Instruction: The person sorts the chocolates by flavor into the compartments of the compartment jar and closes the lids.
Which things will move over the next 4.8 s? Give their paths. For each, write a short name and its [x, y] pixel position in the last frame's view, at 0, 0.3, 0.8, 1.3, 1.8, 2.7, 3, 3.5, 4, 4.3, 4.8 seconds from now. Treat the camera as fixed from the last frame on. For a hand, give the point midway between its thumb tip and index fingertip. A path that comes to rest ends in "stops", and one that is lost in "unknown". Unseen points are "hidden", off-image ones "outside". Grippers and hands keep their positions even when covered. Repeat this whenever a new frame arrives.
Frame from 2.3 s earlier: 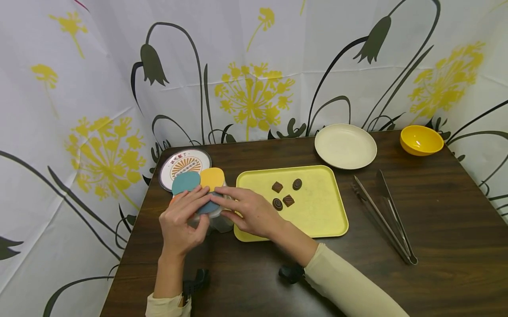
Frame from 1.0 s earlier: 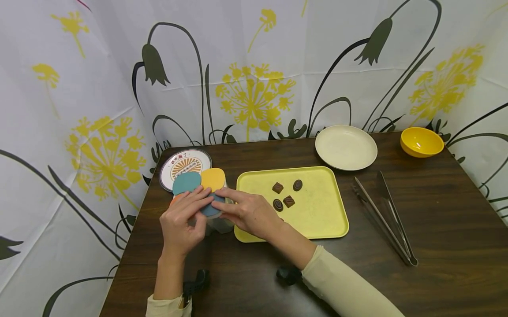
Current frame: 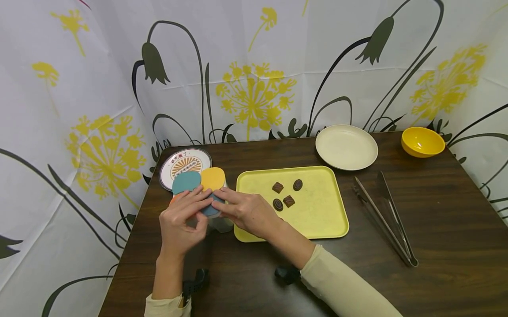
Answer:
right hand: [207, 208] [207, 209] [206, 210] [206, 207] [206, 208] [211, 206] [212, 196] [213, 195] [215, 199] [215, 202] [208, 208]

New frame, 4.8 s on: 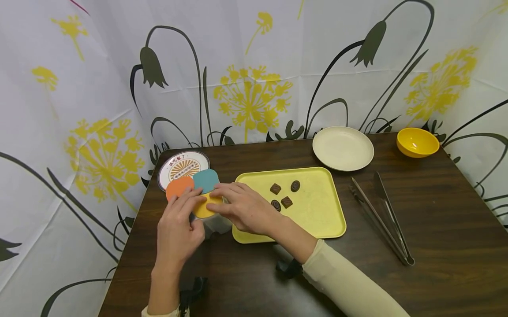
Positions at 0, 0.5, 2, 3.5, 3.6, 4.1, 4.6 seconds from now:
left hand: [192, 207] [202, 206] [201, 205] [194, 200] [193, 200] [189, 198] [189, 196]

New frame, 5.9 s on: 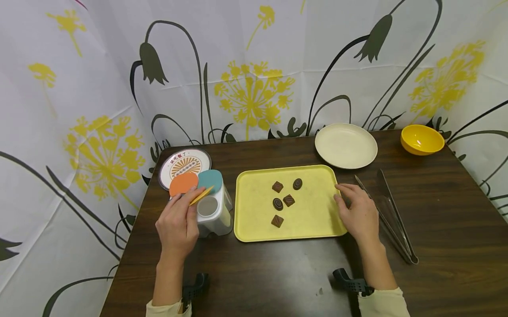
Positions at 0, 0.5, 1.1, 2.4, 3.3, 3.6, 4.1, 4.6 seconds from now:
metal tongs: [387, 217] [381, 201] [380, 201] [360, 188] [313, 190] [313, 189] [314, 189] [310, 184]
right hand: [325, 190] [374, 193] [373, 205] [356, 191] [307, 194] [307, 194] [308, 192] [307, 189]

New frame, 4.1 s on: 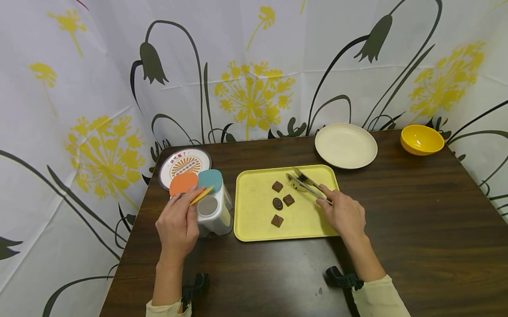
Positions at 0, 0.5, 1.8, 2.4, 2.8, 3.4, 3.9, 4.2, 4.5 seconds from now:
metal tongs: [314, 189] [310, 183] [240, 205] [233, 207] [233, 208] [271, 184] [295, 197] [292, 205] [293, 205]
oval dark chocolate: [297, 182] [295, 176] [218, 200] [211, 203] hidden hidden hidden hidden hidden
right hand: [308, 192] [306, 189] [244, 209] [237, 210] [238, 210] [274, 192] [295, 202] [292, 210] [291, 211]

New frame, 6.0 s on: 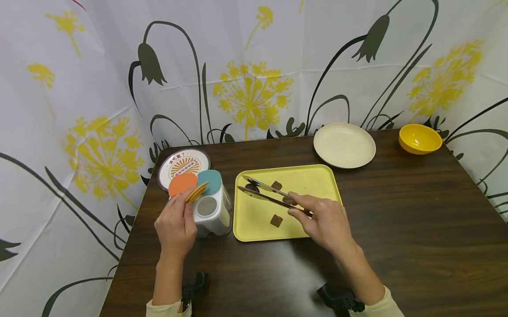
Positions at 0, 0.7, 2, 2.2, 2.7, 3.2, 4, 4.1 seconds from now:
metal tongs: [275, 196] [235, 208] [231, 214] [232, 214] [237, 215] [265, 210] [342, 192] [352, 193]
oval dark chocolate: [252, 188] [210, 203] hidden hidden hidden hidden hidden hidden
right hand: [279, 203] [242, 211] [238, 214] [239, 215] [244, 217] [270, 215] [340, 202] [348, 203]

